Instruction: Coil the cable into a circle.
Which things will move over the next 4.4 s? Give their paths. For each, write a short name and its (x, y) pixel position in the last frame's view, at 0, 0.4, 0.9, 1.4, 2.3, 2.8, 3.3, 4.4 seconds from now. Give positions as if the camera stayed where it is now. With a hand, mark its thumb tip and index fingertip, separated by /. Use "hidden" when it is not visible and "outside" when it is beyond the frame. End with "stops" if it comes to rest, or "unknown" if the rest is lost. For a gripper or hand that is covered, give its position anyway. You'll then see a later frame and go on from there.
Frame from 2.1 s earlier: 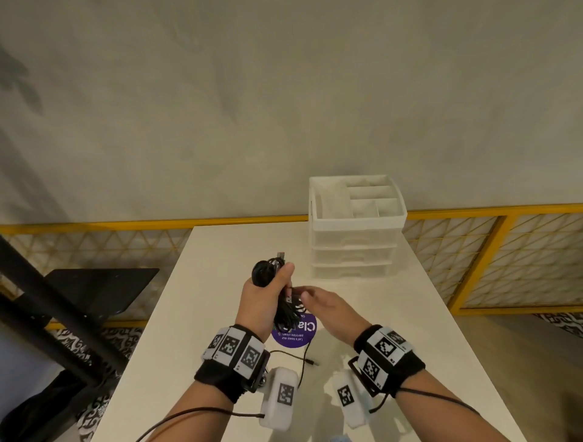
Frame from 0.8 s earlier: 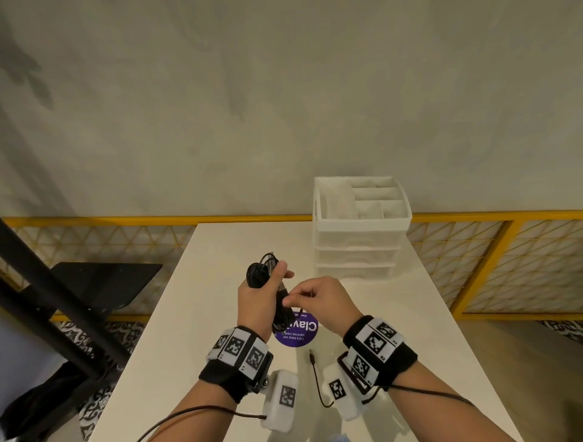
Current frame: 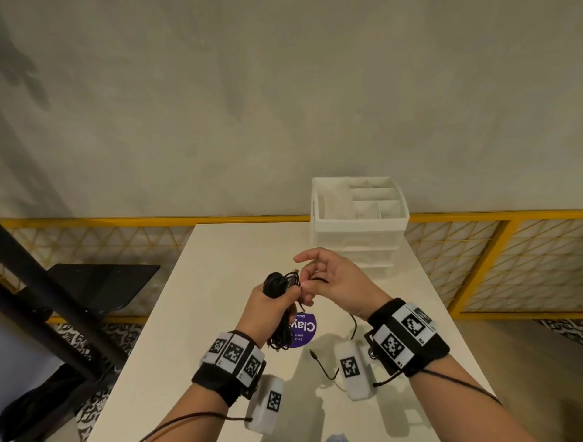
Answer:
black cable bundle: (283, 305) (276, 298) (278, 302) (277, 310) (262, 292) (267, 287) (283, 304) (300, 286)
left hand: (297, 288)/(300, 297) (294, 272)/(282, 292) (300, 276)/(290, 295) (296, 275)/(299, 294) (260, 254)/(266, 265) (276, 257)/(273, 270) (302, 289)/(301, 294) (320, 262)/(307, 270)
right hand: (302, 284)/(294, 262) (309, 279)/(301, 272) (305, 270)/(295, 263) (309, 272)/(301, 268) (327, 302)/(319, 297) (298, 320)/(289, 319) (304, 280)/(300, 275) (306, 294)/(288, 271)

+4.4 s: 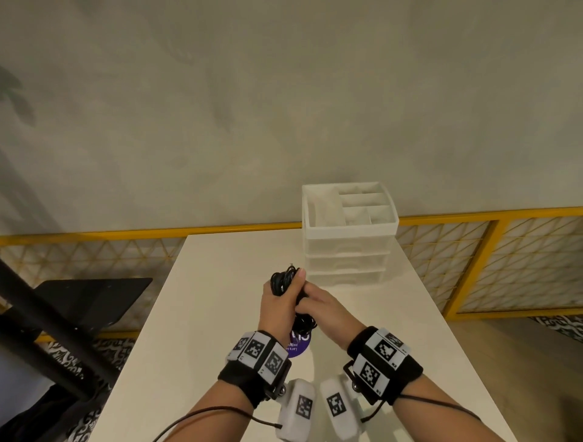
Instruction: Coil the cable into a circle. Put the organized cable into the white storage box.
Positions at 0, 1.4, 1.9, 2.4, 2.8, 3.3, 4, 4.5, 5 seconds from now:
black cable bundle: (291, 296) (352, 257) (354, 274) (363, 291) (393, 233) (343, 258) (349, 254) (350, 252) (348, 241)
translucent white plastic drawer: (348, 246) (350, 242) (351, 254) (351, 261) (353, 249) (353, 249) (353, 249) (355, 246) (352, 238)
left hand: (309, 271)/(298, 280) (307, 218)/(305, 219) (306, 221)/(306, 222) (306, 221)/(305, 222) (306, 221)/(306, 223) (306, 222)/(305, 222) (305, 222)/(305, 216) (307, 221)/(311, 225) (307, 221)/(311, 224)
right hand: (296, 304)/(278, 281) (353, 249)/(351, 247) (355, 262)/(352, 262) (365, 277)/(359, 281) (382, 227)/(384, 219) (346, 265)/(345, 255) (360, 260)/(357, 245) (363, 266)/(357, 247) (360, 246)/(399, 221)

